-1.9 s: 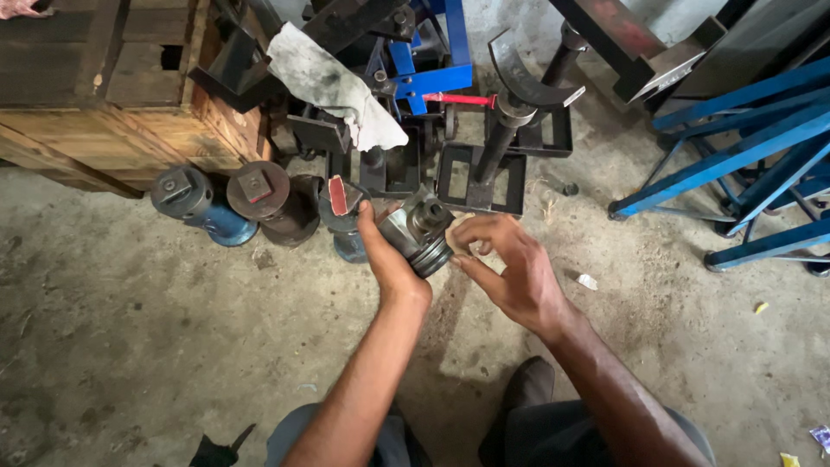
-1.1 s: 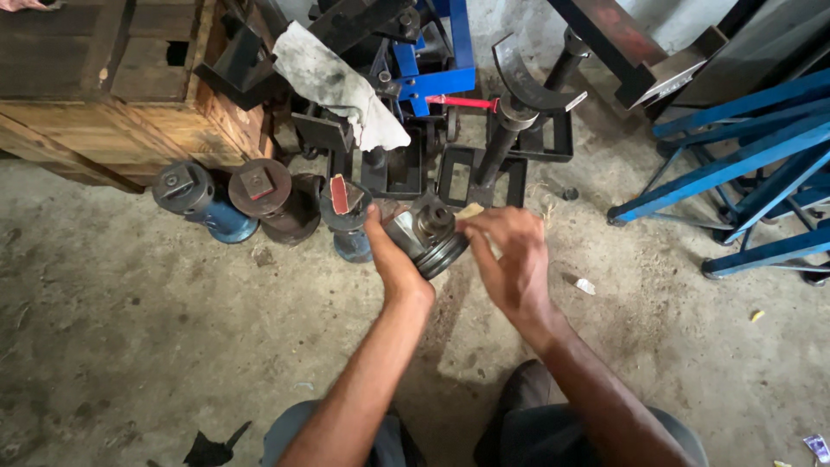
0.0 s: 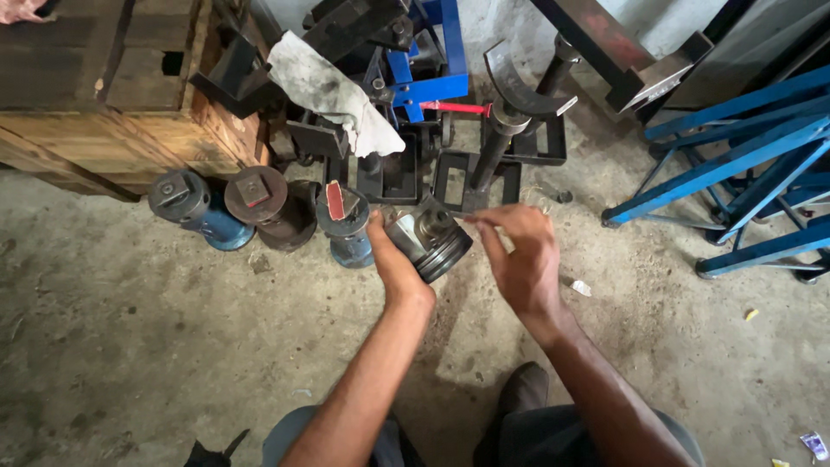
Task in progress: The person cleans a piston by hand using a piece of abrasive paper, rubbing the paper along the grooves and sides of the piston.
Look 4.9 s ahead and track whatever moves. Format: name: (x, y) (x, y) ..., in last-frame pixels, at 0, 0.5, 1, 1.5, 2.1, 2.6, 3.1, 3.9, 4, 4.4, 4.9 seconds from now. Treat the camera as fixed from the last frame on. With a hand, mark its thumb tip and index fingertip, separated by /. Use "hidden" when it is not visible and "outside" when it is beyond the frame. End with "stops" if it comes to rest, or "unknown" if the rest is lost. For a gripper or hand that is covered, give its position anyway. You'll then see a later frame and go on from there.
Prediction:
metal piston: (429, 239) (424, 238) (423, 238) (422, 231) (425, 230) (433, 222) (430, 222) (428, 233) (431, 231) (422, 230) (418, 227)
piece of red abrasive paper with tan backing: (468, 219) (453, 240) (444, 238) (449, 230) (459, 223) (466, 218) (465, 217) (459, 227) (468, 218) (452, 232) (452, 236)
left hand: (371, 215)/(397, 205) (373, 214)/(397, 205) (372, 210)/(399, 204) (370, 204)/(396, 200) (372, 206)/(399, 200) (382, 191)/(406, 188) (376, 194)/(402, 186) (375, 205)/(405, 204) (374, 203)/(407, 203) (369, 202)/(400, 202) (366, 200)/(404, 197)
right hand: (479, 226)/(476, 221) (460, 240)/(455, 235) (451, 250)/(445, 246) (465, 248)/(455, 238) (461, 228)/(456, 219) (476, 224)/(468, 216) (475, 229)/(465, 219) (468, 232)/(458, 229) (479, 228)/(470, 223) (466, 243)/(456, 240) (473, 256)/(460, 248)

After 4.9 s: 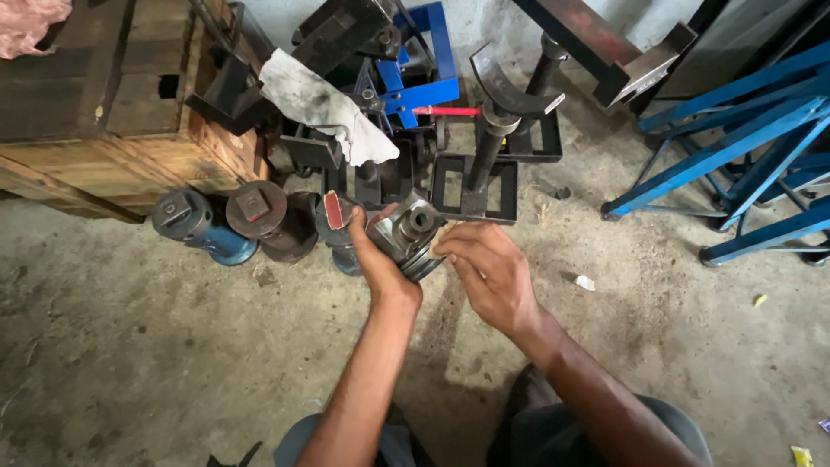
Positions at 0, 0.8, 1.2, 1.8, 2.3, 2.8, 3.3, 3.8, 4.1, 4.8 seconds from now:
piece of red abrasive paper with tan backing: (438, 243) (452, 231) (456, 227) (442, 240) (445, 233) (446, 232) (446, 237) (442, 237) (457, 228) (448, 241)
left hand: (354, 213)/(391, 208) (356, 214)/(390, 206) (361, 211)/(394, 206) (356, 209)/(401, 201) (359, 208)/(400, 201) (355, 209)/(394, 202) (354, 210)/(409, 195) (356, 209)/(404, 197) (359, 209)/(410, 197) (359, 208)/(404, 200)
right hand: (460, 261)/(447, 254) (467, 234)/(455, 234) (466, 233)/(457, 227) (458, 251)/(448, 245) (456, 248)/(446, 245) (460, 251)/(450, 245) (464, 253)/(453, 248) (461, 255)/(451, 251) (471, 233)/(459, 231) (462, 250)/(452, 252)

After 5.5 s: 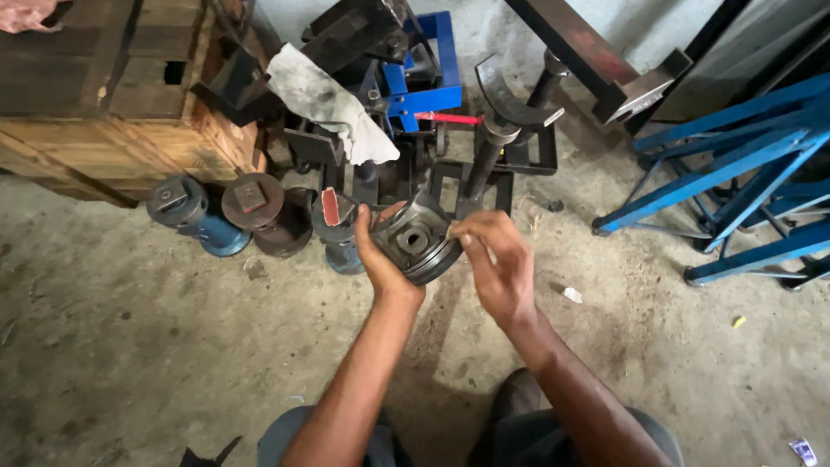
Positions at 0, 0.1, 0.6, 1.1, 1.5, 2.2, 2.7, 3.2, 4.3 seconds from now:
metal piston: (418, 239) (420, 240) (415, 239) (412, 239) (409, 239) (421, 231) (422, 228) (411, 225) (433, 216)
piece of red abrasive paper with tan backing: (454, 230) (462, 226) (454, 225) (444, 232) (442, 240) (469, 225) (475, 220) stops
left hand: (360, 212)/(399, 209) (360, 211)/(399, 207) (354, 214)/(392, 208) (356, 218)/(391, 212) (356, 221)/(393, 213) (355, 208)/(385, 197) (376, 203)/(399, 202) (348, 211)/(385, 202) (391, 204)/(399, 189)
right hand: (465, 236)/(457, 229) (470, 230)/(461, 226) (462, 231)/(453, 225) (457, 236)/(446, 231) (450, 245)/(437, 250) (476, 228)/(466, 223) (493, 211)/(479, 208) (504, 213)/(494, 206) (494, 217)/(485, 207)

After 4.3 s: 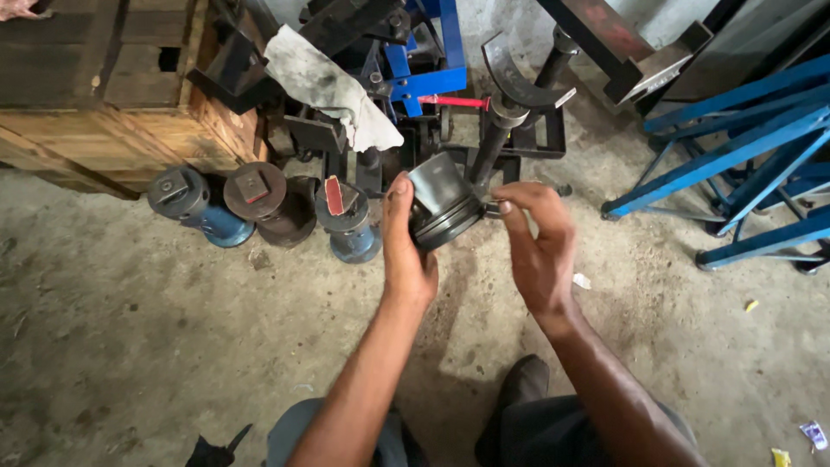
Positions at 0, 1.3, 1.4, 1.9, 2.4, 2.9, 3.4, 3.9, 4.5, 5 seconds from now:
piece of red abrasive paper with tan backing: (492, 208) (485, 195) (480, 206) (469, 215) (480, 208) (479, 206) (476, 203) (460, 214) (465, 214) (470, 206)
left hand: (399, 190)/(407, 174) (420, 186)/(413, 189) (423, 189)/(414, 190) (421, 187)/(415, 189) (423, 190)/(416, 185) (418, 190)/(411, 183) (409, 190)/(406, 186) (413, 188)/(405, 190) (408, 190)/(405, 199) (411, 191)/(405, 200)
right hand: (506, 203)/(497, 192) (498, 207)/(491, 197) (493, 207)/(480, 205) (488, 218)/(469, 215) (491, 212)/(477, 204) (490, 212)/(475, 209) (480, 208)/(471, 205) (473, 235)/(462, 227) (477, 223)/(465, 220) (482, 212)/(473, 207)

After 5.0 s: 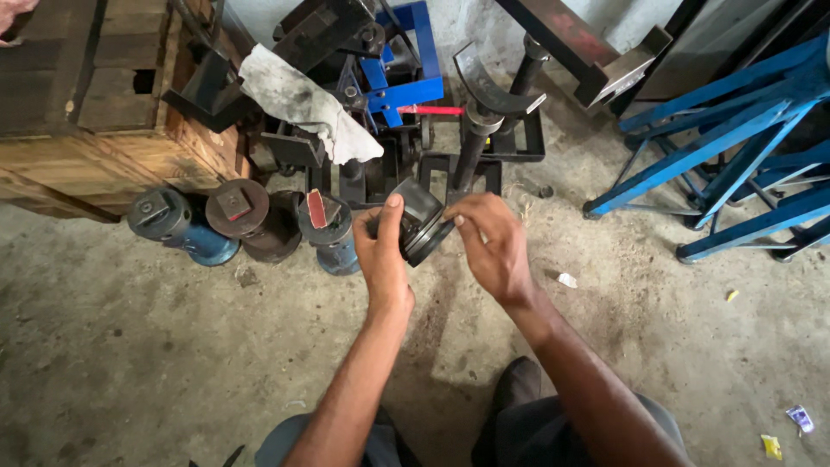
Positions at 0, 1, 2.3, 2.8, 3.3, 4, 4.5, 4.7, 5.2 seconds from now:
metal piston: (419, 221) (426, 219) (415, 218) (419, 216) (422, 214) (421, 215) (401, 212) (417, 217) (419, 218)
piece of red abrasive paper with tan backing: (449, 214) (458, 208) (447, 213) (451, 207) (457, 204) (457, 210) (494, 196) (497, 188) (462, 204)
left hand: (391, 203)/(386, 212) (389, 201)/(393, 204) (384, 204)/(379, 205) (384, 208)/(380, 204) (383, 206)/(380, 200) (393, 203)/(383, 201) (349, 204)/(380, 187) (368, 204)/(387, 191) (375, 204)/(386, 197)
right hand: (460, 219)/(451, 215) (465, 212)/(456, 205) (461, 225)/(448, 217) (466, 217)/(452, 208) (473, 218)/(461, 205) (470, 223)/(454, 215) (520, 189)/(508, 184) (522, 188)/(517, 183) (481, 215)/(463, 199)

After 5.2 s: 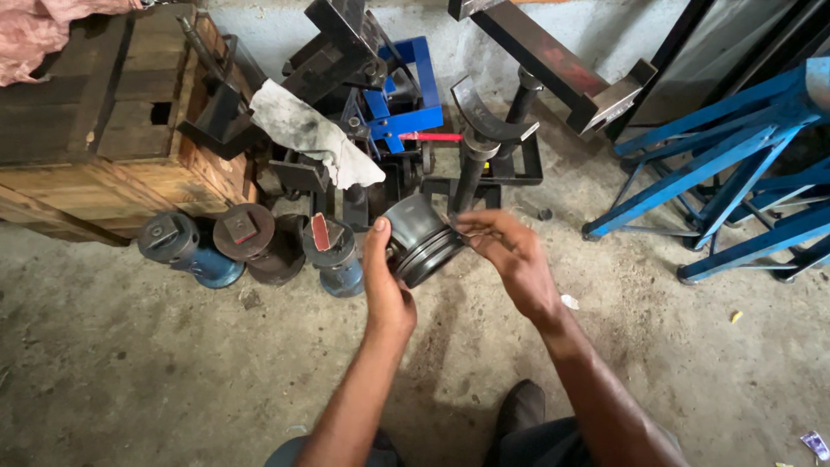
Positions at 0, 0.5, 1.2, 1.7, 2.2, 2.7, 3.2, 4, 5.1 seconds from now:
piece of red abrasive paper with tan backing: (462, 226) (464, 230) (456, 235) (442, 242) (460, 246) (452, 251) (464, 243) (447, 229) (435, 245)
left hand: (378, 226)/(389, 220) (390, 227)/(397, 221) (363, 225)/(384, 214) (363, 222)/(384, 211) (351, 224)/(384, 210) (363, 219)/(381, 210) (399, 220)/(392, 213) stops
right hand: (480, 236)/(463, 221) (477, 234)/(469, 222) (466, 250)/(451, 232) (464, 252)/(445, 244) (482, 241)/(464, 237) (476, 242)/(462, 235) (481, 234)/(467, 233) (464, 245)/(456, 235) (452, 258)/(436, 254)

